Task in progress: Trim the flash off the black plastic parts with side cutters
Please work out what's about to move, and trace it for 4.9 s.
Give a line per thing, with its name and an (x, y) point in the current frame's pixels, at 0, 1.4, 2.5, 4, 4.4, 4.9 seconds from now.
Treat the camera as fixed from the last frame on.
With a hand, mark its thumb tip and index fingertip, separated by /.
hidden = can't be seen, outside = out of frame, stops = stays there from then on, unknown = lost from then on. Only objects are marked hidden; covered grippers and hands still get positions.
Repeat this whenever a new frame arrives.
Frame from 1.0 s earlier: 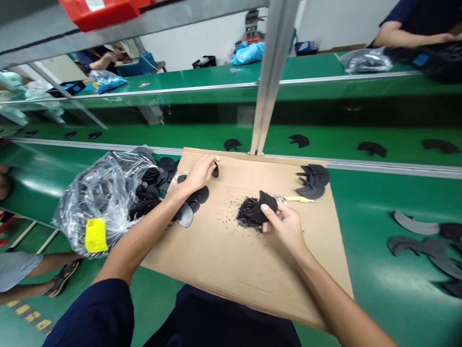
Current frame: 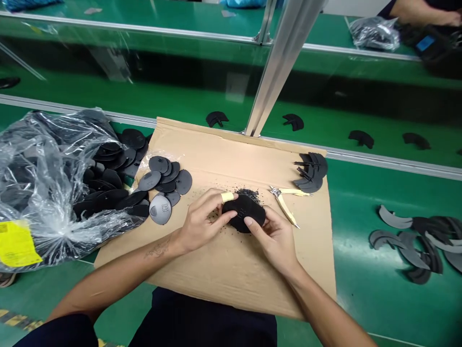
yellow-handled side cutters: (285, 200) (285, 200) (282, 201) (263, 223) (262, 233) (269, 226)
curved black plastic part: (251, 215) (243, 236) (231, 210) (233, 223) (236, 225) (242, 229)
black plastic disc: (238, 211) (234, 238) (221, 208) (220, 224) (225, 224) (228, 226)
left hand: (235, 210)/(238, 195) (236, 233)/(247, 221) (229, 204)/(229, 196) (237, 227)/(244, 216) (234, 224)/(236, 216) (232, 222)/(241, 216)
right hand: (244, 216)/(244, 212) (242, 232)/(233, 230) (280, 208)/(285, 190) (258, 223)/(261, 212) (255, 228)/(254, 218) (263, 223)/(260, 209)

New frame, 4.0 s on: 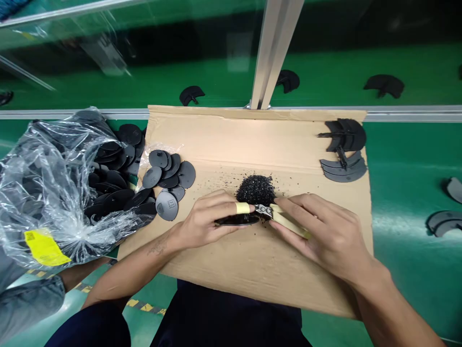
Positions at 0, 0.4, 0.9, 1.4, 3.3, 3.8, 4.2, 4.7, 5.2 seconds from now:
yellow-handled side cutters: (280, 217) (280, 232) (287, 221) (279, 225) hidden (307, 210) (327, 227) (335, 218) (357, 247)
curved black plastic part: (242, 219) (245, 222) (253, 226) (253, 229) (135, 81) (99, 88) stops
black plastic disc: (230, 220) (234, 221) (238, 222) (237, 225) (130, 82) (93, 89) stops
curved black plastic part: (191, 94) (191, 94) (191, 94) (191, 94) (191, 94) (169, 51) (305, 258) (331, 274) (323, 285)
black plastic disc: (186, 174) (186, 174) (186, 174) (186, 174) (186, 174) (186, 174) (186, 174) (200, 174) (274, 230)
left hand: (248, 223)/(255, 210) (243, 221)/(244, 212) (241, 217)/(251, 211) (242, 220)/(251, 215) (138, 77)/(137, 77) (184, 81)/(187, 84) (266, 229)/(266, 217) (194, 173)/(197, 174) (284, 234)/(297, 213)
right hand: (273, 216)/(276, 204) (269, 224)/(267, 213) (279, 217)/(273, 202) (275, 217)/(269, 205) unknown

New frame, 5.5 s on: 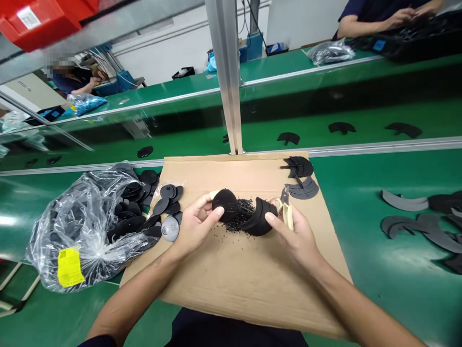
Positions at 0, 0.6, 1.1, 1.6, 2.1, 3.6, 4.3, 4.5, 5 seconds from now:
yellow-handled side cutters: (286, 209) (271, 215) (268, 222) (260, 235) (258, 235) (258, 234) (254, 245) stops
curved black plastic part: (260, 218) (253, 225) (250, 225) (248, 234) (246, 237) (245, 236) (243, 240) stops
black plastic disc: (224, 205) (237, 219) (234, 225) (231, 231) (231, 235) (232, 233) (231, 237) (232, 239) (225, 237)
left hand: (228, 207)/(228, 193) (236, 220)/(238, 199) (236, 225)/(242, 212) (237, 229)/(241, 218) (235, 232)/(238, 221) (237, 233)/(242, 219) (237, 232)/(240, 228) (234, 231)/(240, 232) (241, 241)/(237, 238)
right hand: (265, 209)/(267, 207) (250, 218)/(257, 216) (247, 221)/(252, 215) (248, 232)/(245, 229) (247, 232)/(244, 230) (245, 233)/(244, 231) (249, 237)/(242, 236) stops

